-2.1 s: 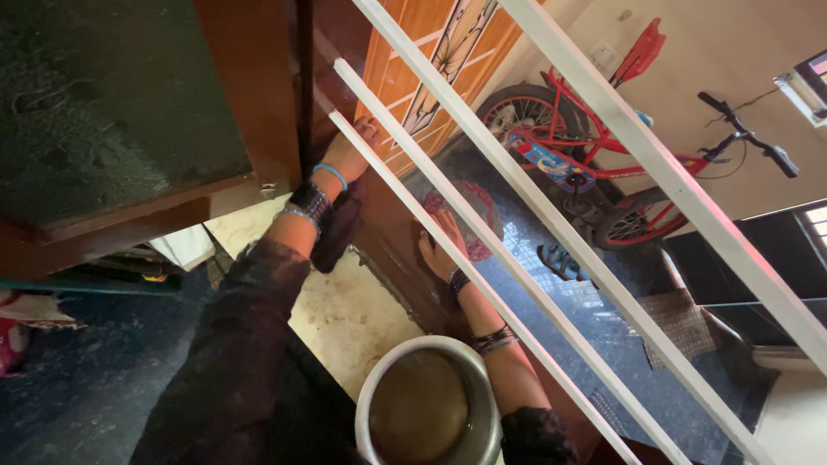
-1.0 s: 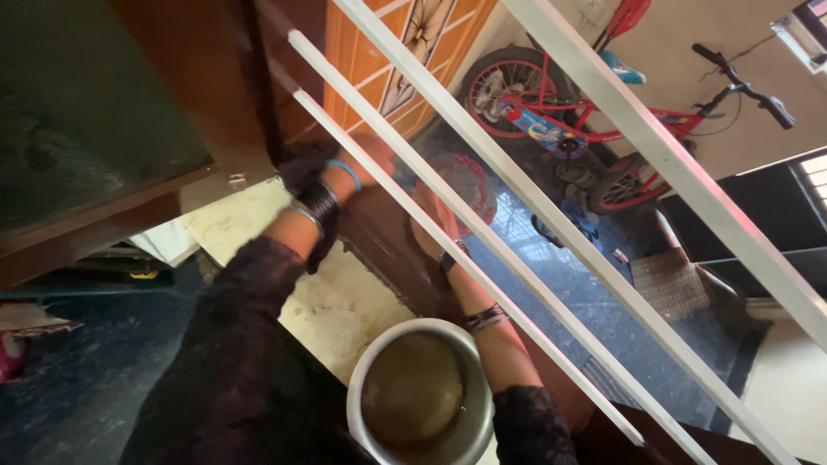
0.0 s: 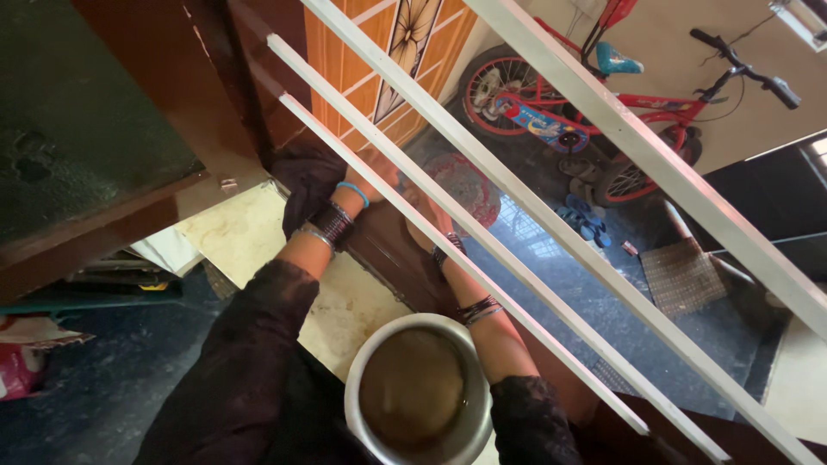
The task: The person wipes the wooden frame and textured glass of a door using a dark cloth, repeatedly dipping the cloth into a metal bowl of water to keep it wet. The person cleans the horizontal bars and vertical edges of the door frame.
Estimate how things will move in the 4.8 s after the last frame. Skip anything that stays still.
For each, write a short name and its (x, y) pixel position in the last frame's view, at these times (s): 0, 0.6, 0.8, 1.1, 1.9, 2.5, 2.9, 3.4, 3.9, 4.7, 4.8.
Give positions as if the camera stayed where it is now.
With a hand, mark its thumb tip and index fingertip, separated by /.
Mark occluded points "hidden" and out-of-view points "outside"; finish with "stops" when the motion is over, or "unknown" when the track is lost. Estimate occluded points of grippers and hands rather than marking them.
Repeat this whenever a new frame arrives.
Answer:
dark cloth: (308, 185) (293, 186) (308, 199) (325, 209) (320, 226) (360, 248) (395, 266) (397, 265) (352, 233) (354, 217) (373, 239)
metal bowl: (419, 390) (419, 390) (419, 390) (419, 390) (419, 390) (391, 390) (359, 354) (288, 276) (250, 246) (247, 253) (262, 261)
left hand: (390, 174)/(386, 173) (358, 146)/(353, 147) (393, 179)/(388, 180) (414, 194)/(415, 168) (386, 257)/(378, 242) (372, 331)/(385, 309) (332, 289)/(354, 273) (251, 220)/(272, 199) (215, 187)/(228, 172) (255, 206)/(265, 182) (284, 221)/(294, 198)
right hand: (412, 203)/(409, 187) (410, 202)/(406, 186) (410, 199)/(408, 178) (407, 196)/(412, 168) (386, 235)/(372, 213) (423, 278)/(416, 254) (441, 291)/(444, 271) (401, 258)/(441, 251) (338, 226)/(359, 196) (353, 214)/(366, 191) (379, 238)/(395, 219)

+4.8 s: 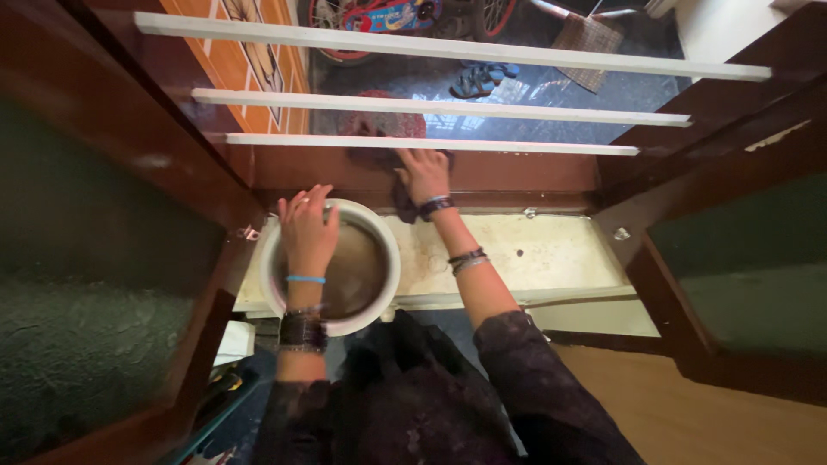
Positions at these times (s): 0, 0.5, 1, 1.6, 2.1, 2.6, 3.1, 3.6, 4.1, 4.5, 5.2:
dark cloth: (398, 172) (552, 173) (469, 166) (552, 153) (598, 157) (612, 161) (613, 138) (621, 153) (608, 142) (613, 138) (610, 148)
left hand: (337, 208)/(327, 187) (388, 176)/(388, 153) (392, 186)/(386, 123) (398, 184)/(386, 150) (400, 182)/(399, 151) (453, 191)/(452, 141) (472, 195)/(471, 148) (473, 190)/(472, 146) (464, 184)/(466, 142) (462, 181)/(465, 144) (461, 186)/(463, 149)
right hand: (399, 171)/(398, 146) (546, 170)/(565, 144) (429, 165)/(442, 134) (540, 157)/(550, 129) (585, 163)/(604, 137) (596, 167)/(617, 161) (606, 131)/(609, 115) (605, 183)/(609, 157) (599, 128)/(606, 122) (603, 133)/(607, 122) (599, 136)/(604, 132)

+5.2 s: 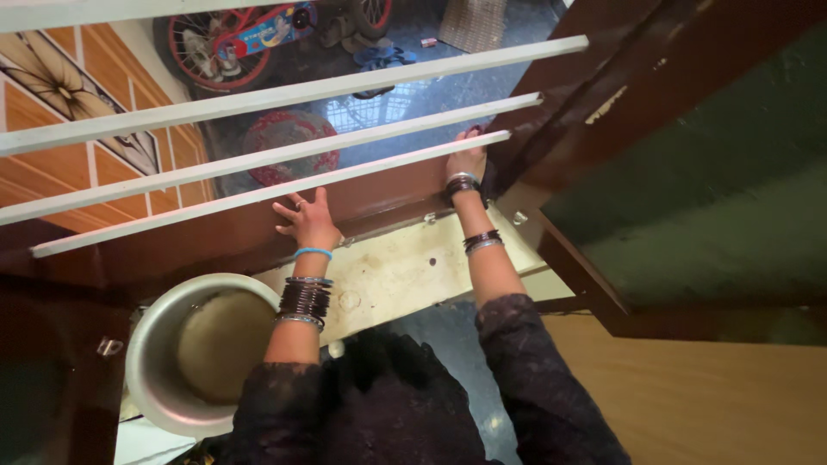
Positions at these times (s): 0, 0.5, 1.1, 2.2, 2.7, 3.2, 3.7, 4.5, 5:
dark cloth: (470, 152) (461, 156) (430, 170) (472, 166) (357, 201) (464, 164) (378, 185) (385, 188) (457, 174)
left hand: (330, 229)/(322, 191) (333, 235)/(319, 189) (333, 235)/(320, 187) (328, 232)/(318, 189) (322, 230)/(299, 177) (344, 238)/(305, 184) (332, 239)/(294, 176) (339, 237)/(294, 188) (343, 241)/(302, 195)
right hand: (461, 141)/(465, 134) (431, 134)/(449, 118) (393, 150)/(414, 139) (423, 138)/(441, 126) (304, 173)/(314, 163) (444, 136)/(450, 132) (334, 167)/(344, 155) (355, 156)/(363, 159) (458, 144)/(461, 139)

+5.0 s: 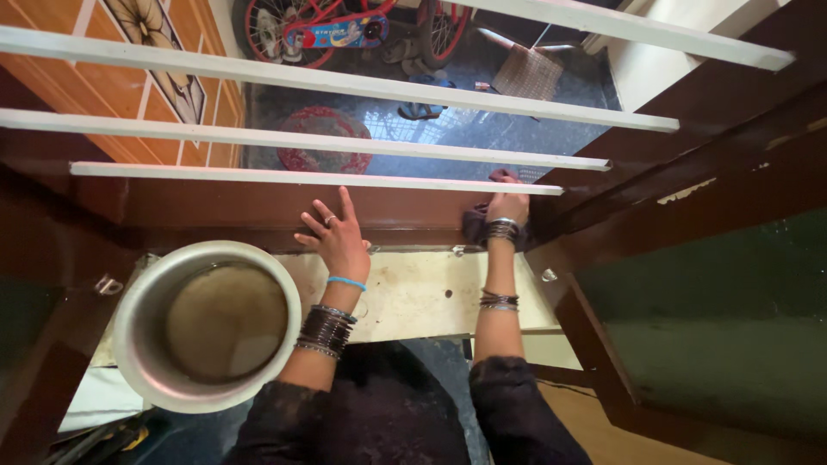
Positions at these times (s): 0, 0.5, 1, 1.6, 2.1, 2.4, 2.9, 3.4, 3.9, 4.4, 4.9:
dark cloth: (491, 211) (372, 217) (357, 218) (499, 235) (476, 240) (379, 236) (409, 242) (492, 261) (475, 258) stops
left hand: (365, 245)/(341, 189) (338, 235)/(324, 187) (335, 243)/(315, 195) (375, 252)/(360, 205) (376, 251)/(359, 200) (342, 253)/(338, 216) (360, 253)/(357, 220) (376, 254)/(367, 223) (373, 254)/(365, 221) stops
right hand: (500, 182)/(504, 178) (321, 206)/(317, 183) (309, 228)/(293, 209) (501, 209)/(507, 192) (442, 217)/(450, 198) (331, 243)/(323, 215) (413, 250)/(408, 239) (498, 241)/(512, 229) (466, 250)/(464, 237) (467, 249)/(473, 234) (480, 241)/(483, 233)

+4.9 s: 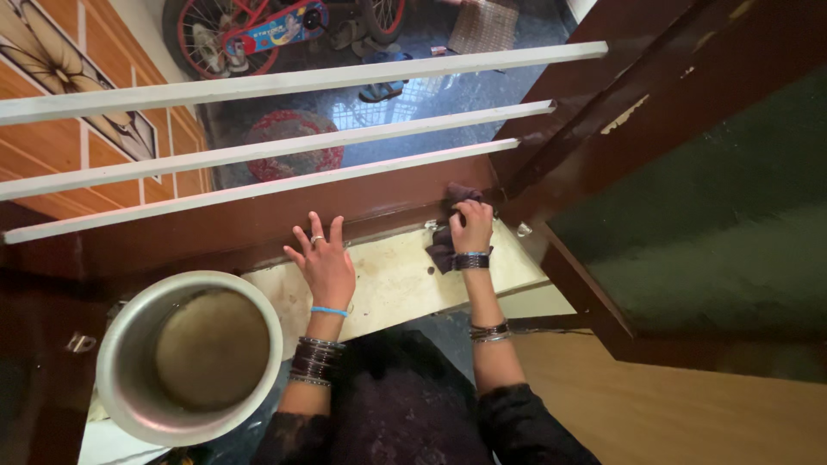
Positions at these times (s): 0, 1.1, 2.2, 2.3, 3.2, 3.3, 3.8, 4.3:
dark cloth: (455, 230) (288, 274) (29, 239) outside (133, 282) (128, 283) (78, 268) outside
left hand: (345, 253)/(336, 218) (234, 298)/(191, 284) (208, 320)/(146, 331) (202, 326)/(145, 326) (174, 336)/(125, 318) (178, 330)/(120, 321) (107, 332)/(61, 324) outside
right hand: (453, 215)/(454, 206) (272, 264)/(250, 255) outside outside (154, 298)/(111, 281) (149, 294)/(107, 281) (99, 286)/(83, 275) outside

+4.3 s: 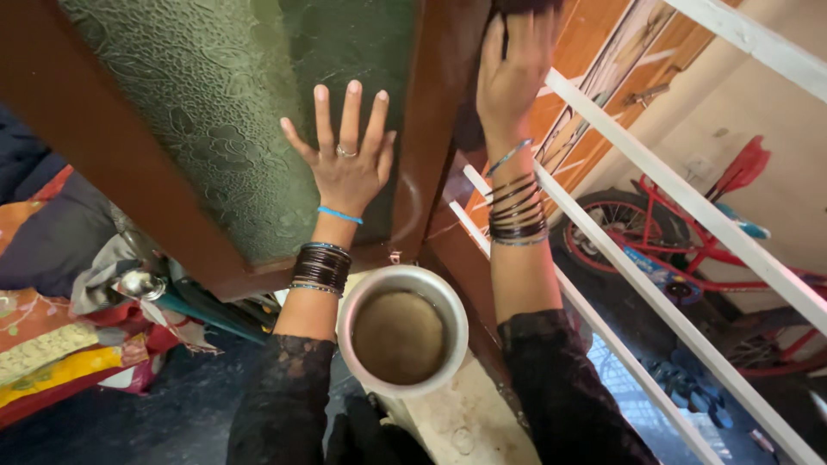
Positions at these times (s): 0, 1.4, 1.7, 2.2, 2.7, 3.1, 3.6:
dark cloth: (498, 58) (499, 70) (510, 58) (538, 22) (506, 80) (460, 204) (478, 136)
right hand: (496, 26)/(506, 6) outside (485, 83)/(500, 62) (510, 31)/(510, 21) (480, 97)/(484, 81) (453, 184)/(463, 174) (484, 84)/(504, 88)

